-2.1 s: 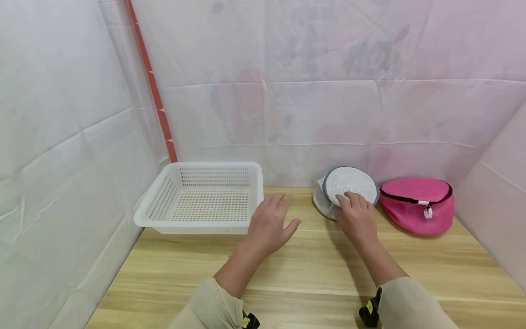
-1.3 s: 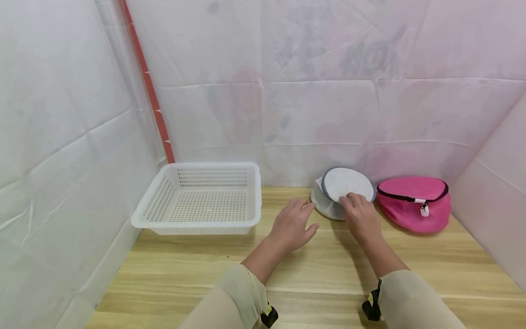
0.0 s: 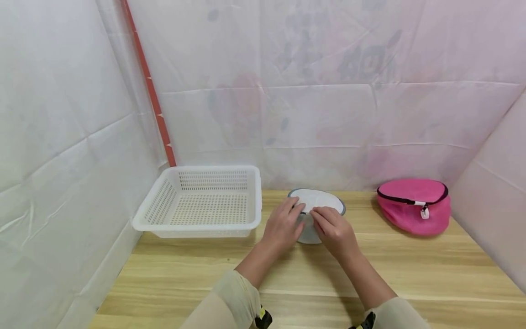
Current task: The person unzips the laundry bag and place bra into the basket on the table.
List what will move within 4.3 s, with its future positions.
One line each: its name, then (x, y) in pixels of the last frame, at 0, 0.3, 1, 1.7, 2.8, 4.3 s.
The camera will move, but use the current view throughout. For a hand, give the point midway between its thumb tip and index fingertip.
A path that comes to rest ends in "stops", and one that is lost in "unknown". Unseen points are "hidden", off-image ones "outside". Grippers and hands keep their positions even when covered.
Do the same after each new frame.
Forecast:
white mesh laundry bag with gray zipper: (313, 215) (304, 221) (298, 227) (296, 229) stops
left hand: (313, 214) (308, 216) (303, 225) (304, 230) (307, 235) (300, 231)
right hand: (322, 216) (315, 221) (316, 224) (311, 233) (310, 230) (316, 229)

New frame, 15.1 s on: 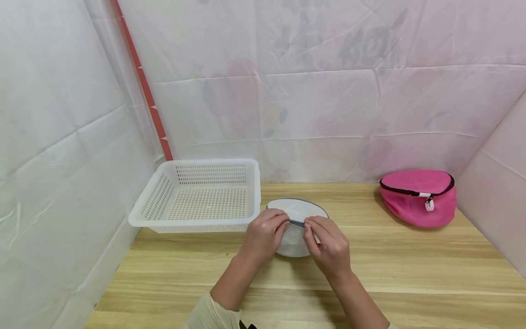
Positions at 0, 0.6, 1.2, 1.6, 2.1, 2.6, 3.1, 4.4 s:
left hand: (298, 223) (307, 227) (308, 229) (304, 228) (299, 224) (298, 223) (306, 227) (302, 226)

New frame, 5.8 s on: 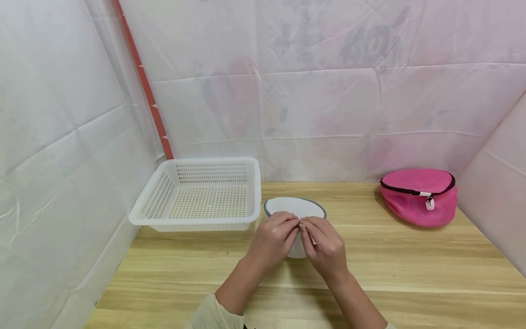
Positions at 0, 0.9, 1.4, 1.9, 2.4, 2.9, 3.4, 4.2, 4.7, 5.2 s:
left hand: (309, 227) (305, 226) (299, 222) (300, 221) (308, 226) (308, 227) (304, 225) (300, 222) (309, 226) (308, 228)

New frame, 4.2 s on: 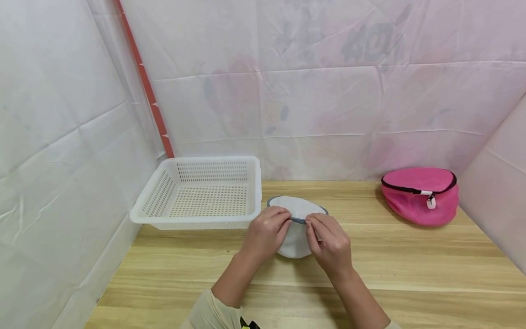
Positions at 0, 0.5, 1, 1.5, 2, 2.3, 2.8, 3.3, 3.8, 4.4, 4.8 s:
left hand: (301, 221) (309, 225) (308, 227) (306, 227) (304, 224) (303, 223) (303, 222) (310, 227) (308, 228) (305, 225) (302, 222)

